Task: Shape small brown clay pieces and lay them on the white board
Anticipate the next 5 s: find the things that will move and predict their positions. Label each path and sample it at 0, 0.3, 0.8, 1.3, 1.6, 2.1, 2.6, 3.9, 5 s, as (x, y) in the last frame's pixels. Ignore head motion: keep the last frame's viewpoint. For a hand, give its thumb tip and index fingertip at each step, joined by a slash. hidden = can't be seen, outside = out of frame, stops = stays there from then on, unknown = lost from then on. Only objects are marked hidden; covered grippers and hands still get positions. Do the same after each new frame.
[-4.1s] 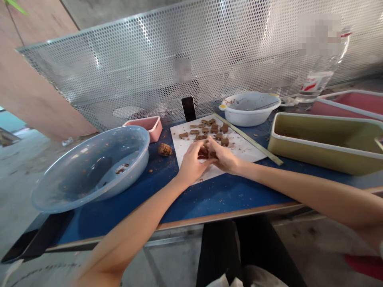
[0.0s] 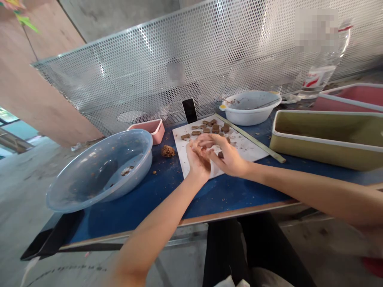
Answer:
small brown clay piece: (220, 155) (215, 155) (216, 150) hidden hidden hidden hidden (216, 164) (220, 146)
left hand: (196, 138)/(204, 139) (212, 141)/(217, 147) (258, 192)/(262, 186) (259, 204)/(266, 196) (259, 205)/(265, 197) (262, 204)/(267, 197) (263, 206)/(270, 197) (256, 201)/(263, 194) (223, 158)/(222, 159)
right hand: (208, 153)/(203, 136) (217, 136)/(212, 127) (212, 156)/(202, 146) (209, 165)/(204, 161) (191, 163)/(188, 161) (187, 174)/(181, 165) (185, 175)/(177, 163) (218, 169)/(214, 166) (218, 150)/(214, 147)

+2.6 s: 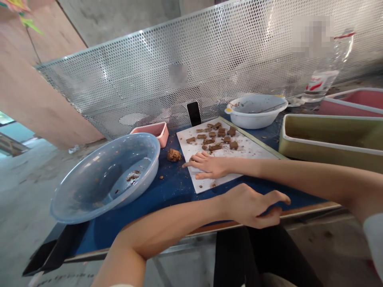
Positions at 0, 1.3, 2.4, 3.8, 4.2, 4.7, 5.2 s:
small brown clay piece: hidden (225, 169) (229, 150) (232, 147) stops
left hand: (279, 213)/(285, 203) (271, 208)/(278, 201) (233, 163)/(231, 163) (214, 154)/(208, 159) (212, 157)/(208, 160) (207, 159)/(209, 158) (218, 149)/(217, 145)
right hand: (195, 180)/(184, 167) (228, 174)/(222, 170) (227, 154)/(222, 151) (227, 151)/(223, 148) stops

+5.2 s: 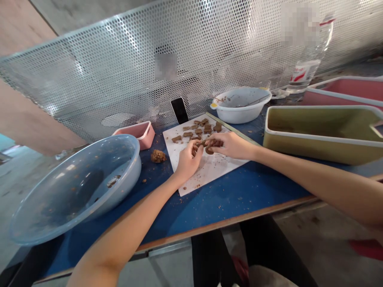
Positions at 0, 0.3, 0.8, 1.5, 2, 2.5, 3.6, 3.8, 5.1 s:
small brown clay piece: (213, 145) (212, 144) (209, 148) (210, 147) (211, 164) stops
left hand: (202, 148)/(202, 144) (206, 147)/(203, 141) (205, 144)/(195, 135) (207, 146)/(195, 135) (190, 144)/(188, 138) unknown
right hand: (209, 149)/(206, 146) (208, 147)/(206, 145) (209, 152)/(204, 146) (207, 152)/(205, 144) (210, 168)/(210, 164) (194, 150)/(191, 145) (196, 142)/(191, 140) (198, 148)/(197, 150) (210, 169)/(212, 162)

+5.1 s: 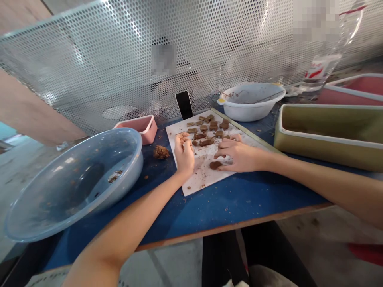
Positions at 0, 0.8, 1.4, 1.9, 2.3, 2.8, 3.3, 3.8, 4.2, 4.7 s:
right hand: (215, 168)/(217, 161) (214, 168)/(215, 163) (214, 168)/(213, 164) (215, 167)/(218, 167) (215, 167)/(219, 167) (216, 169)/(218, 166) (212, 164)/(212, 161) (212, 159)/(209, 155) (211, 160)/(211, 158) (216, 162)/(210, 161)

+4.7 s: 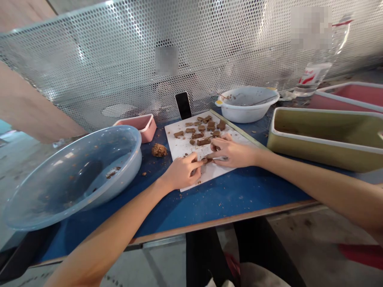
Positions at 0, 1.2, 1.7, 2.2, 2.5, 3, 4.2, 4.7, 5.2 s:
left hand: (199, 168)/(204, 166) (189, 155)/(197, 154) stops
right hand: (212, 160)/(207, 160) (213, 157)/(204, 148) unknown

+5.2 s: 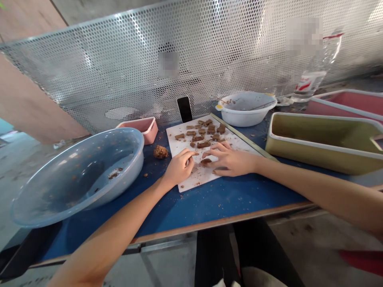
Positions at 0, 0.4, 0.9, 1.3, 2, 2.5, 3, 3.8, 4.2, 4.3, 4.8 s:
left hand: (192, 158)/(199, 157) (196, 161)/(203, 158) (199, 164)/(208, 160) (200, 164)/(206, 163) (204, 173)/(202, 177) (202, 170)/(201, 173) (204, 166)/(203, 169) (209, 165)/(208, 162) (193, 156)/(197, 153) stops
right hand: (214, 170)/(204, 166) (218, 172)/(206, 167) (222, 170)/(209, 166) (221, 172)/(208, 168) (218, 171)/(215, 165) (214, 165)/(215, 161) (212, 165)/(206, 159) (208, 163)/(206, 162) (212, 169)/(204, 165) stops

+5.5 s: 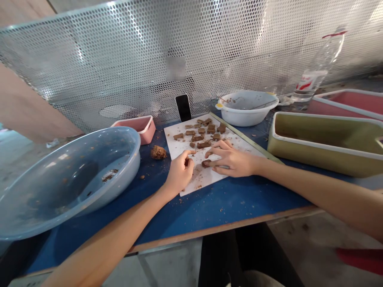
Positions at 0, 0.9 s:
right hand: (213, 168)/(207, 169) (216, 163)/(216, 164)

